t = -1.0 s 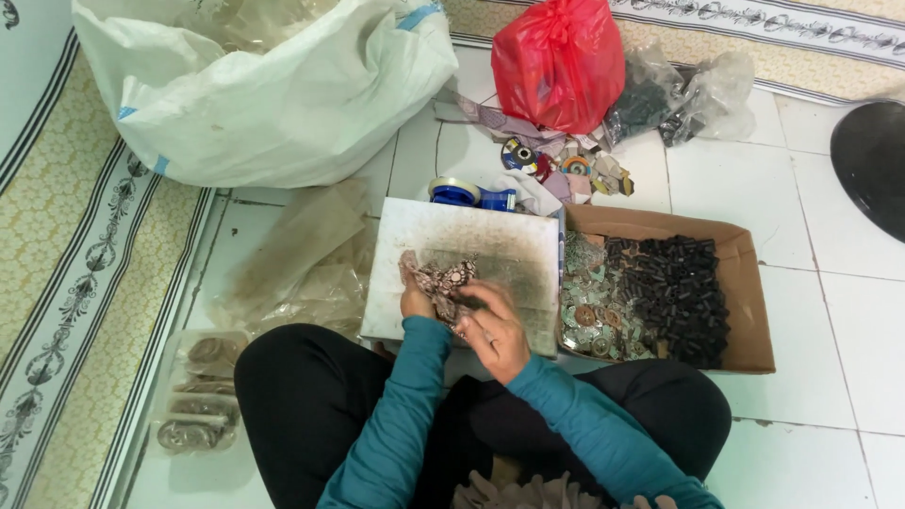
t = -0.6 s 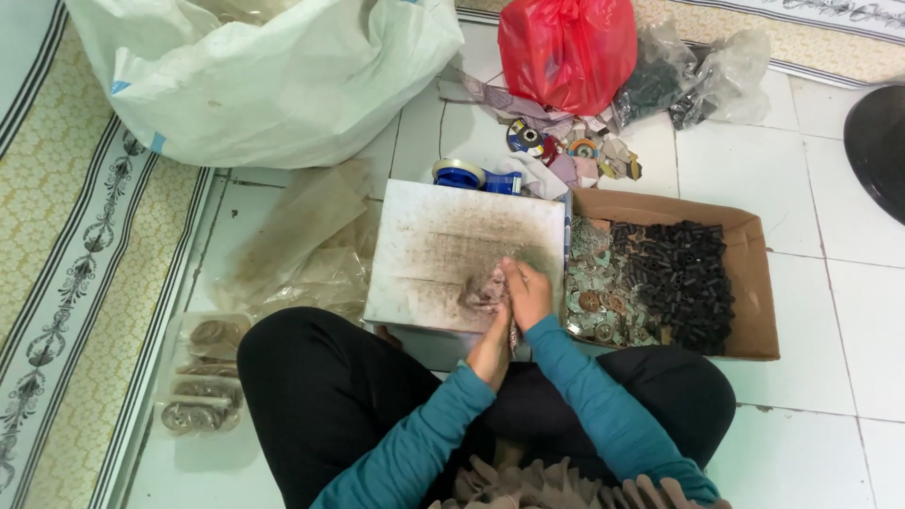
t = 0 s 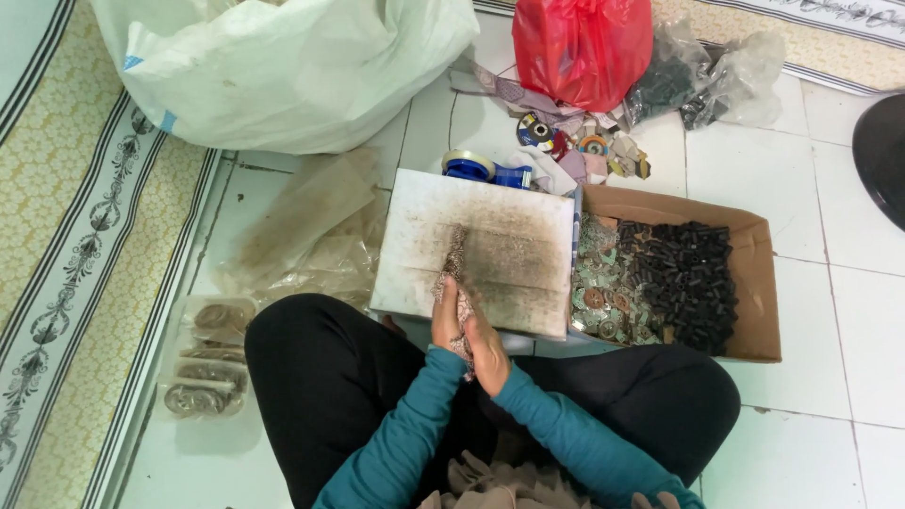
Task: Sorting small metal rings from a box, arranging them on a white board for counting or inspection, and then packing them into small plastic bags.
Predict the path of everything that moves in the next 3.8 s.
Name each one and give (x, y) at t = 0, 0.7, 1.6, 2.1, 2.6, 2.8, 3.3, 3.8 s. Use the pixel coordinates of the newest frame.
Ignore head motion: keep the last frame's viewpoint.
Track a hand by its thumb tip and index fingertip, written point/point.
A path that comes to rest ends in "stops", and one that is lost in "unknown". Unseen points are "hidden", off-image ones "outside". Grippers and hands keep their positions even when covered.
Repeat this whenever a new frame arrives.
pink patterned cloth rag: (455, 280) (478, 271) (499, 296) (471, 309) (475, 317) (467, 319) (508, 282) (613, 117)
left hand: (462, 261)/(461, 260) (483, 293)/(490, 288) (489, 296)/(486, 286) (455, 293)/(454, 283) (469, 303)/(469, 298) (456, 301)/(459, 305) (491, 283)/(489, 266) (559, 189)/(563, 177)
right hand: (466, 311)/(458, 283) (488, 296)/(488, 264) (522, 270)/(513, 271) (476, 307)/(475, 297) (484, 307)/(479, 298) (475, 308)/(478, 317) (518, 273)/(514, 256) (622, 105)/(657, 79)

